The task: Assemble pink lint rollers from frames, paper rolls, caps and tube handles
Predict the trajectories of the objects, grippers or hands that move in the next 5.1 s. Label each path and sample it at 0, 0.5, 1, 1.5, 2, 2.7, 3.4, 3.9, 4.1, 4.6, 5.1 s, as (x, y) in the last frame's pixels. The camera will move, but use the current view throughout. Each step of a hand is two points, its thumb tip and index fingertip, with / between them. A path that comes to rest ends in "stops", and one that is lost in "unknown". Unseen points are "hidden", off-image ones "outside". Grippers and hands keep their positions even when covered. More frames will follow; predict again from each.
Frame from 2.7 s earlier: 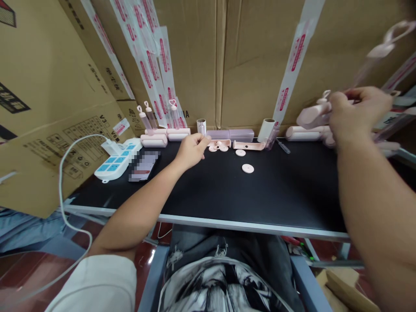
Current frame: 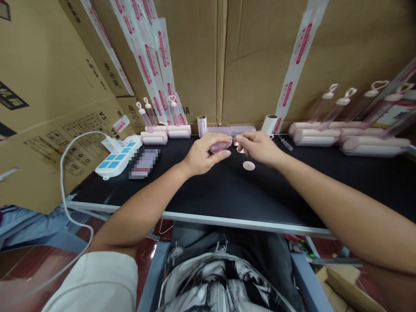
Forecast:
translucent pink tube handle: (220, 146) (217, 145) (221, 150) (220, 155) (220, 159) (221, 144) (212, 142) (216, 165) (217, 166) (210, 167) (210, 167)
pink heart-loop handle cap: hidden (269, 137) (235, 145) (231, 154) (229, 158) (238, 141) hidden hidden hidden hidden hidden
white paper roll: (268, 126) (268, 126) (268, 126) (268, 126) (268, 126) (268, 126) (268, 126) (266, 127) (268, 128) (226, 140) (219, 143)
left hand: (231, 153)/(230, 144) (225, 150)/(225, 143) (229, 157)/(226, 153) (226, 161)/(223, 157) (227, 167)/(218, 158) (224, 158)/(219, 140) (220, 144)/(215, 146) (219, 171)/(219, 166) (219, 172)/(219, 166) (229, 157)/(226, 131) (224, 153)/(221, 139)
right hand: (235, 136)/(240, 144) (270, 135)/(272, 137) (233, 147)/(243, 145) (227, 158)/(231, 161) (225, 160)/(230, 166) (236, 137)/(237, 149) (245, 143)/(246, 145) (273, 126)/(271, 117) (274, 126)/(273, 121) (241, 127)/(245, 136) (238, 150)/(244, 150)

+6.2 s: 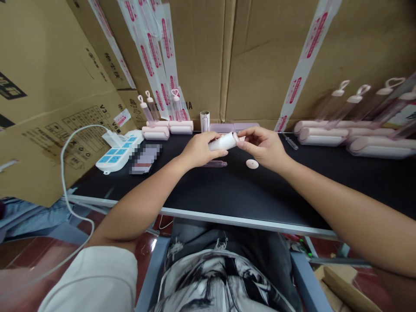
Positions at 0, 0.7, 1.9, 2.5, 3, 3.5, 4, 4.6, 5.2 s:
white paper roll: (223, 142) (224, 141) (213, 135) (222, 140) (223, 140) (220, 134) (223, 134) (223, 138) (212, 132)
round pink end cap: (252, 164) (252, 164) (234, 152) (233, 144) (231, 146) (229, 146) (229, 149) (227, 155) hidden
left hand: (225, 154)/(224, 139) (227, 152)/(224, 139) (210, 122)/(208, 127) (220, 124)/(221, 137) (221, 128)/(222, 135) (231, 135)/(220, 124) (234, 138)/(222, 121) (229, 142)/(217, 120) (219, 140)/(206, 115)
right hand: (236, 143)/(238, 139) (236, 147)/(240, 127) (232, 156)/(229, 149) (234, 153)/(234, 149) (234, 145)/(234, 141) (232, 148)/(229, 141) (232, 150)/(230, 144) (227, 191)/(229, 187) (258, 137)/(262, 128)

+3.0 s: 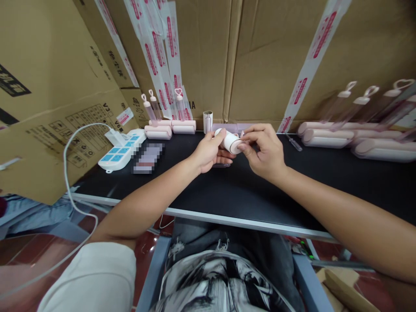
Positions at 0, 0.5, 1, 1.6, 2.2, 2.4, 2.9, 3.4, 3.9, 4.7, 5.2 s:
white paper roll: (228, 140) (226, 134) (228, 135) (228, 138) (217, 132) (218, 131) (224, 135) (233, 143) (237, 148) (232, 144) (230, 146)
round pink end cap: (236, 146) (234, 146) (234, 150) (231, 156) hidden hidden hidden (235, 164) hidden hidden hidden
pink roller frame: (261, 137) (261, 137) (261, 137) (261, 137) (258, 139) (256, 139) (254, 145) (251, 161) (250, 159) (244, 154) (246, 148)
left hand: (226, 128)/(226, 135) (236, 135)/(224, 124) (239, 138)/(226, 121) (234, 142)/(221, 120) (223, 140)/(210, 115) (224, 143)/(213, 114) (233, 145)/(217, 115) (243, 155)/(230, 121) (240, 162)/(238, 125) (231, 157)/(240, 129) (238, 159)/(237, 140)
right hand: (239, 146)/(239, 142) (236, 149)/(234, 141) (237, 151)/(235, 144) (231, 192)/(232, 188) (262, 138)/(266, 128) (267, 141)/(266, 136) (262, 132)/(258, 126) (246, 136)/(253, 143) (246, 129)/(250, 143) (239, 142)/(244, 147) (233, 157)/(244, 150)

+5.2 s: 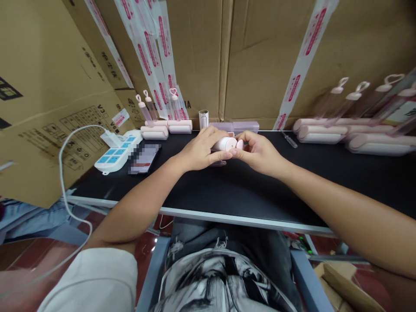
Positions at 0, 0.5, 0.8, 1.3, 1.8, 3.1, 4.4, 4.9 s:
translucent pink tube handle: (218, 163) (218, 163) (218, 163) (218, 163) (218, 163) (227, 151) (233, 156) (198, 147)
pink heart-loop handle cap: (193, 163) (193, 163) (193, 163) (193, 163) (193, 163) hidden (246, 171) (187, 160)
white paper roll: (225, 145) (223, 148) (223, 148) (222, 141) (207, 130) (216, 140) (217, 132) (215, 123)
round pink end cap: (233, 144) (231, 149) (231, 148) (231, 141) (210, 116) hidden hidden hidden
pink roller frame: (239, 146) (239, 149) (237, 149) (234, 143) (212, 134) (221, 145) (223, 141) (212, 136)
translucent purple roller cover: (246, 126) (246, 126) (246, 126) (246, 126) (246, 126) (246, 126) (246, 126) (251, 133)
left hand: (233, 157)/(231, 138) (230, 162)/(232, 141) (230, 161)/(231, 141) (228, 151)/(222, 137) (213, 121)/(208, 130) (224, 136)/(224, 132) (216, 150)/(214, 127) (211, 123)/(205, 116)
right hand: (228, 156)/(238, 148) (228, 160)/(243, 152) (229, 160)/(240, 152) (229, 158)/(230, 136) (222, 163)/(221, 148) (226, 154)/(223, 159) (249, 134)/(247, 126) (250, 137)/(255, 123)

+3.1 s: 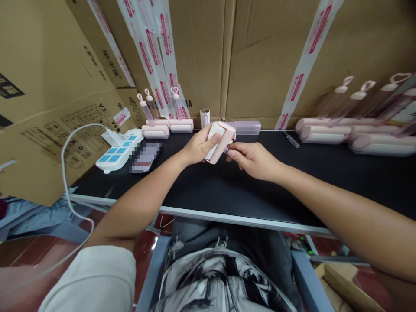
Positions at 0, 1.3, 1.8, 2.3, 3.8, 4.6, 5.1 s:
translucent pink tube handle: (229, 151) (234, 156) (199, 146) hidden (226, 146) hidden hidden
pink heart-loop handle cap: hidden (247, 171) (188, 159) hidden hidden hidden hidden
white paper roll: (217, 140) (219, 132) (216, 122) (225, 147) (232, 154) hidden hidden
pink roller frame: (222, 145) (224, 141) (213, 136) (216, 151) (227, 138) hidden hidden
translucent purple roller cover: (248, 127) (248, 127) (253, 133) (241, 140) (236, 158) hidden hidden
left hand: (226, 136)/(226, 132) (217, 150)/(215, 127) (213, 122)/(207, 115) (225, 149)/(221, 132) (218, 124)/(227, 136) (213, 125)/(213, 130) (156, 101)/(157, 104)
right hand: (227, 153)/(224, 158) (250, 134)/(248, 126) (251, 136)/(257, 123) (239, 142)/(239, 125) (230, 152)/(225, 147) (338, 128)/(346, 132) unknown

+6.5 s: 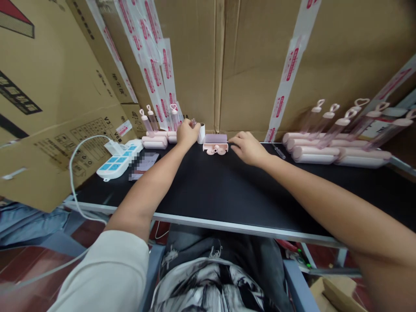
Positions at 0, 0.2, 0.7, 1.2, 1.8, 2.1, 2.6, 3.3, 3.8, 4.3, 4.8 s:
translucent pink tube handle: (190, 122) (197, 135) (188, 135) (203, 142) (211, 145) (211, 145) (212, 147) (226, 157) (232, 162) (227, 162) (227, 162)
pink heart-loop handle cap: hidden hidden hidden (233, 142) (233, 148) (234, 149) (234, 152) hidden hidden hidden hidden
white paper roll: (202, 133) (202, 133) (202, 133) (202, 133) (202, 133) (202, 133) (202, 133) (202, 133) (201, 133) (201, 143) (187, 151)
left hand: (198, 125)/(194, 127) (194, 124)/(190, 130) (187, 120)/(187, 130) (206, 129)/(202, 133) (214, 129)/(210, 135) (217, 127)/(215, 134) (219, 133)/(216, 140) (229, 148)/(225, 153) (201, 132)/(202, 126) (200, 128)/(193, 128) (204, 129)/(199, 133)
right hand: (232, 146)/(227, 144) (223, 148)/(215, 146) (214, 148)/(214, 150) (233, 143)/(240, 146) (227, 150)/(233, 146) (228, 149)/(232, 148) (228, 151)/(231, 151) (234, 161)/(235, 161) (242, 166)/(240, 163) (223, 151)/(222, 149) (220, 155)/(221, 155)

